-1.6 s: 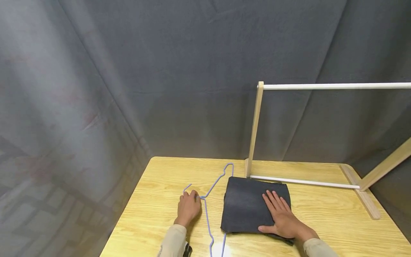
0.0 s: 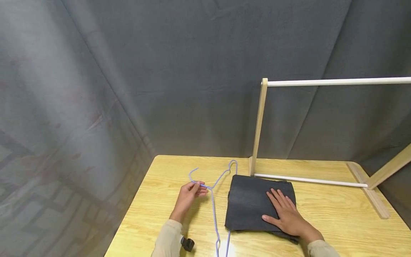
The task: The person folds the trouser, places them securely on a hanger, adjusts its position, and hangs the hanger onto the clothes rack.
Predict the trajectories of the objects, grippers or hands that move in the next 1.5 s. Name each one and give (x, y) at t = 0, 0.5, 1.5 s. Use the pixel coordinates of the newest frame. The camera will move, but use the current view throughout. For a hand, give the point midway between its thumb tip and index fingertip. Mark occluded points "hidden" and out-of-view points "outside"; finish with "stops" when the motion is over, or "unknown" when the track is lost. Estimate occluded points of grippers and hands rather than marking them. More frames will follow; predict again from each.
blue wire hanger: (213, 194) (223, 194) (226, 193)
left hand: (204, 185) (221, 183) (235, 208)
right hand: (268, 207) (235, 199) (225, 188)

